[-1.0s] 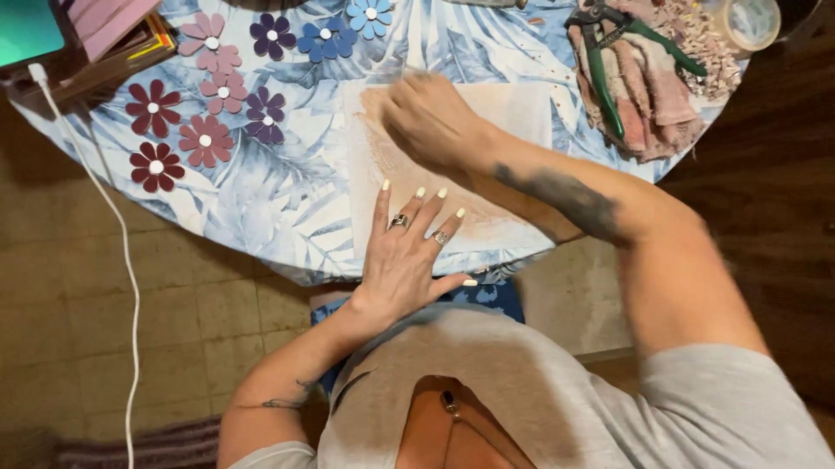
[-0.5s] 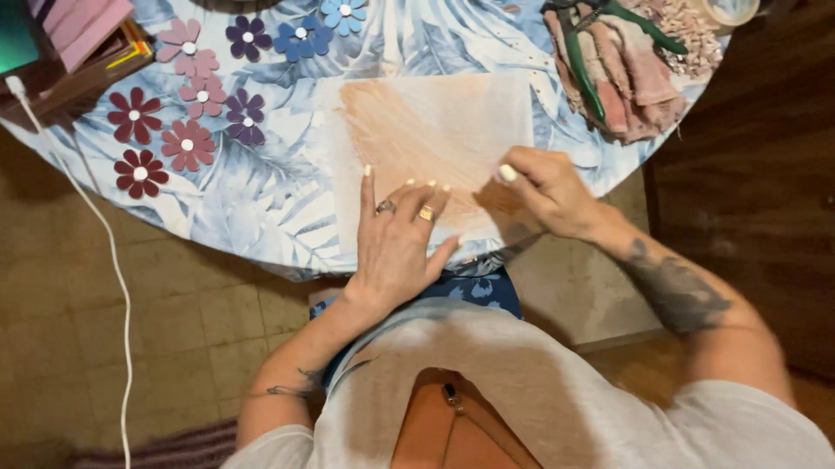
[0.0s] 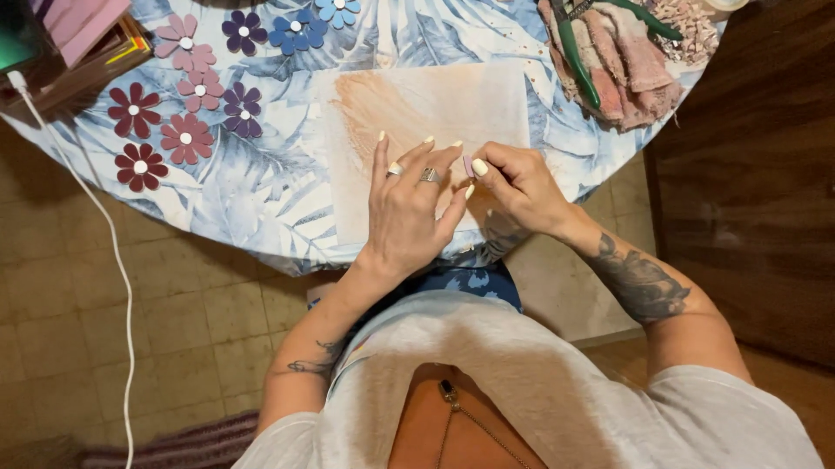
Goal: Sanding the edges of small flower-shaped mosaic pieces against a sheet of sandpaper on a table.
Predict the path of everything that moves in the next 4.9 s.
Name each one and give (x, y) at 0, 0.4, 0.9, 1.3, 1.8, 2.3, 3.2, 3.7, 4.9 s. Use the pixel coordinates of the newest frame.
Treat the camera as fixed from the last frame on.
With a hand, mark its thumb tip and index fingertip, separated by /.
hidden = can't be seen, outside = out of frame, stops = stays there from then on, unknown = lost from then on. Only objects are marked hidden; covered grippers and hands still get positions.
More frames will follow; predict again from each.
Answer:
small lilac mosaic petal piece: (468, 165) (458, 179) (489, 185) hidden hidden hidden hidden hidden hidden
left hand: (465, 190)/(459, 150) (459, 190)/(461, 161) (439, 240)/(430, 197) (441, 254)/(427, 203) (441, 262)/(430, 203) (443, 265)/(429, 204) (443, 261)/(430, 201) (443, 249)/(425, 194) (437, 236)/(418, 188)
right hand: (473, 162)/(476, 182) (460, 171)/(463, 190) (488, 182)/(504, 182) (363, 99)/(381, 107) (402, 159)/(409, 157) (480, 196)/(484, 194) (362, 93)/(373, 95) (491, 152)/(500, 151) (360, 100)/(371, 98)

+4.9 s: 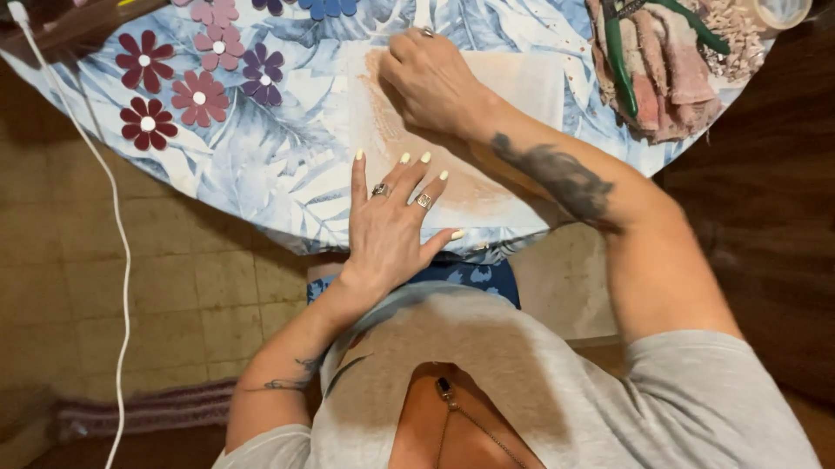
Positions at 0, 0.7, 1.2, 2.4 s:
left hand: (455, 229)/(442, 178) (456, 238)/(442, 181) (478, 195)/(460, 153) (454, 243)/(445, 192)
right hand: (390, 76)/(401, 76) (401, 89)/(415, 84) (494, 151)/(490, 164) (427, 86)/(426, 107)

